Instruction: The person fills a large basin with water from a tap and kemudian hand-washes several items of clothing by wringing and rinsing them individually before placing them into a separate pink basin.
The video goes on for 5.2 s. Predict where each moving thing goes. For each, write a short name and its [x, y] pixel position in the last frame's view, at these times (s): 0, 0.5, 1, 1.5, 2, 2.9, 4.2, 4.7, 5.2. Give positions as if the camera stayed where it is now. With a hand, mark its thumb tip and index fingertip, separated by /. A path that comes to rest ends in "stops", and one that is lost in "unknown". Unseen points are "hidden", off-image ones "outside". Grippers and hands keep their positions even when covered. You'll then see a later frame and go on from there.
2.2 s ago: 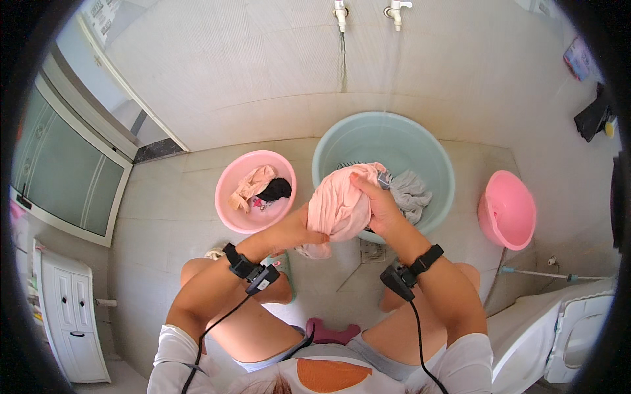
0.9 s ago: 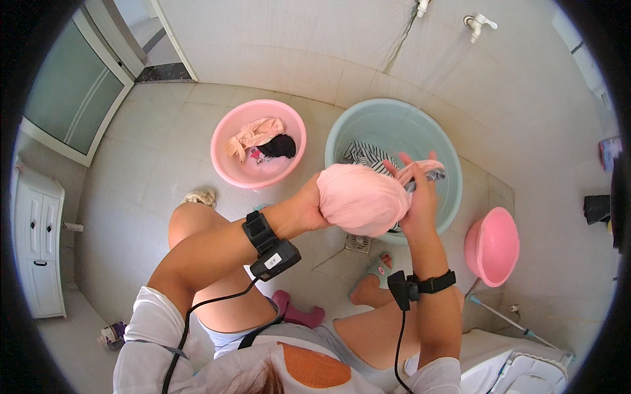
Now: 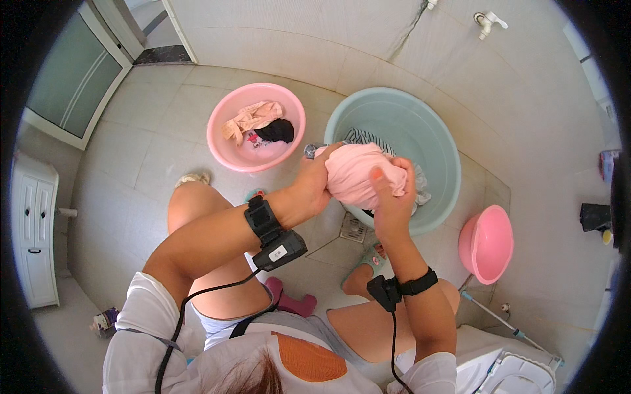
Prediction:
pink garment with gray plaid trim: [361, 174] [365, 168] [344, 191] [322, 232] [322, 239] [365, 197] [377, 165] [355, 158] [346, 179]
left hand: [340, 142]/[355, 147] [341, 131]/[365, 137] [353, 194]/[357, 176] [330, 287]/[339, 279] [322, 292]/[325, 287] [338, 182]/[353, 161] [393, 197]/[374, 131] [380, 162]/[375, 147] [379, 204]/[383, 138]
right hand: [374, 171]/[389, 159] [411, 157]/[390, 144] [378, 166]/[354, 159] [313, 218]/[319, 224] [309, 219]/[306, 223] [386, 182]/[393, 178] [404, 154]/[399, 141] [398, 157]/[389, 148] [389, 164]/[368, 161]

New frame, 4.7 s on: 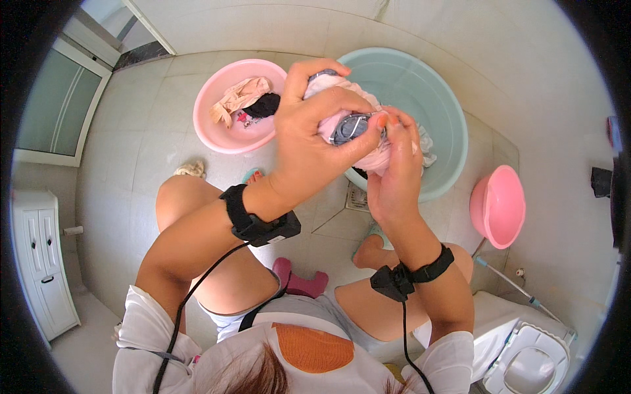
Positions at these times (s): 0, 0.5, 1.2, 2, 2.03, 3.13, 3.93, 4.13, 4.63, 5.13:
pink garment with gray plaid trim: [350, 123] [343, 148] [337, 236] [377, 177] [378, 168] [413, 161] stops
small black garment: [263, 106] [263, 106] [263, 106] [263, 106] [263, 106] [263, 106] [274, 107] [265, 117] [246, 87] [320, 134]
left hand: [375, 125]/[365, 107] [377, 178]/[372, 94] [345, 287]/[349, 284] [357, 196]/[362, 178] [359, 179]/[362, 157] [306, 145]/[306, 142] [266, 118]/[271, 98] [265, 125]/[261, 119] [225, 62]/[235, 69] [298, 118]/[310, 115]
right hand: [397, 118]/[386, 108] [386, 127]/[361, 125] [307, 214]/[310, 223] [378, 139]/[375, 152] [388, 130]/[383, 144] [421, 154]/[421, 132] [405, 186]/[405, 162] [398, 180]/[400, 155] [378, 186]/[379, 151] [329, 169]/[336, 139]

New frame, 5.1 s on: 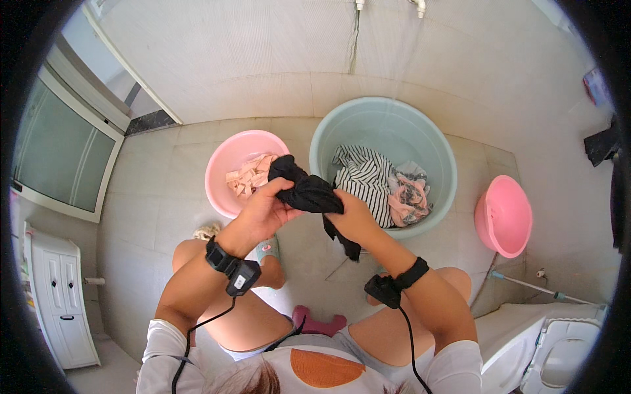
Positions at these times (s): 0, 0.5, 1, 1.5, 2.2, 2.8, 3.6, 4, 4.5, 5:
small black garment: [311, 192] [321, 219] [341, 205] [351, 223] [346, 236] [340, 238] [381, 166] stops
left hand: [290, 182]/[301, 177] [317, 190]/[329, 201] [335, 196]/[348, 204] [350, 233]/[364, 225] [350, 259]/[347, 260] [344, 253]/[340, 253] [309, 234]/[305, 216] [255, 195]/[248, 172] [259, 187]/[247, 177] [250, 157]/[255, 154]
right hand: [326, 220]/[328, 194] [327, 236]/[314, 206] [349, 186]/[341, 174] [360, 224]/[339, 177] [318, 217]/[313, 215] [322, 204]/[322, 220] [385, 169]/[395, 158] [380, 194]/[386, 171] [385, 195]/[392, 171] [341, 220]/[352, 188]

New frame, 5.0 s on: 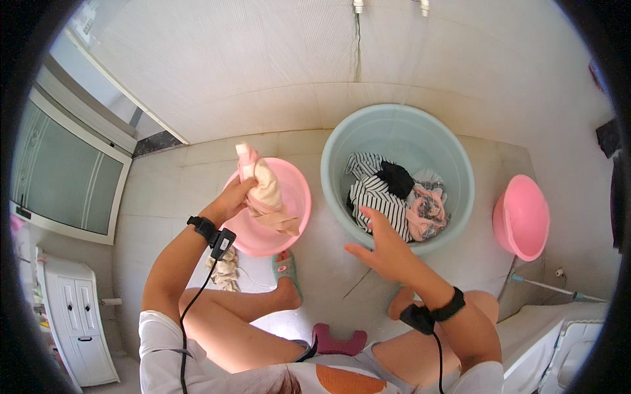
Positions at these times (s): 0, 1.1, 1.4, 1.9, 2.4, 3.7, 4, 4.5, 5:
peach bra: [263, 191] [372, 216] [369, 223] [371, 218] [354, 196] [370, 182] stops
light pink basin with cartoon print: [266, 209] [266, 209] [266, 209] [266, 209] [266, 209] [266, 209] [266, 209] [268, 206] [248, 192]
left hand: [257, 180]/[261, 176] [374, 264]/[382, 237] [373, 259]/[379, 242] [377, 261]/[375, 246] [354, 232]/[351, 230] [330, 202]/[319, 185] [241, 176]/[237, 167] [212, 183]/[208, 177] [204, 167]/[206, 153]
right hand: [355, 246]/[366, 211] [348, 207]/[367, 179] [341, 225]/[353, 190] [348, 218]/[352, 207] [334, 207]/[348, 181] [414, 205]/[418, 193] [365, 237]/[365, 229] [301, 226]/[303, 226] [294, 219]/[283, 226]

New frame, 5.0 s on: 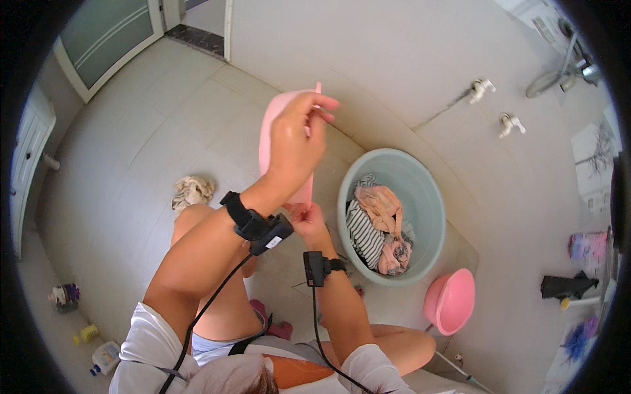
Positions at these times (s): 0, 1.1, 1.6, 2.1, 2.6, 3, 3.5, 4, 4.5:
light pink basin with cartoon print: [286, 153] [440, 182] [458, 187] [475, 197] [479, 188] [452, 166] [403, 162] [356, 153] [316, 136]
left hand: [320, 117]/[334, 110] [312, 126]/[316, 117] [328, 141]/[333, 132] [334, 145]/[340, 140] [343, 151]/[347, 144] [342, 154]/[345, 147] [303, 122]/[305, 117] [282, 113]/[284, 108] [261, 107]/[263, 101]
right hand: [300, 200]/[285, 199] [451, 206]/[443, 206] [473, 210]/[467, 210] [488, 214]/[483, 214] [490, 206]/[485, 208] [468, 210]/[458, 210] [397, 218]/[395, 208] [389, 193]/[393, 182] [350, 178]/[369, 150]

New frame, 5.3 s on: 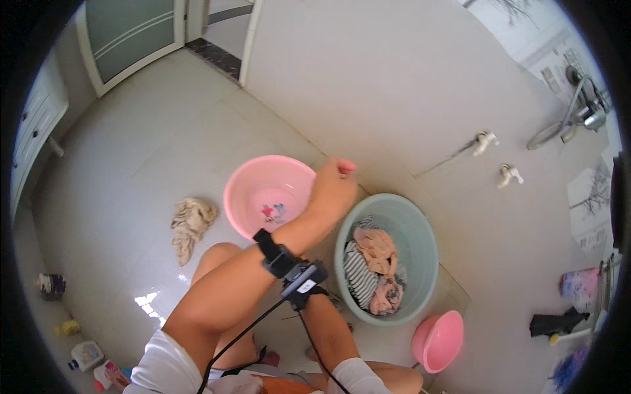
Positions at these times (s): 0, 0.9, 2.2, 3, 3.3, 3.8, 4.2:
pink garment with gray plaid trim: [386, 296] [386, 296] [397, 301] [413, 286] [428, 280] stops
light pink basin with cartoon print: [271, 199] [296, 197] stops
left hand: [348, 178]/[349, 168] [371, 245]/[372, 243] [360, 252]/[360, 248] [357, 251]/[357, 247] [357, 254]/[359, 246] [358, 258]/[360, 250] [356, 255]/[354, 252]
right hand: [302, 235]/[285, 231] [395, 300]/[397, 290] [387, 299]/[391, 288] [419, 276]/[417, 277] [436, 270]/[439, 264] [406, 289]/[408, 282] [409, 291]/[411, 284]

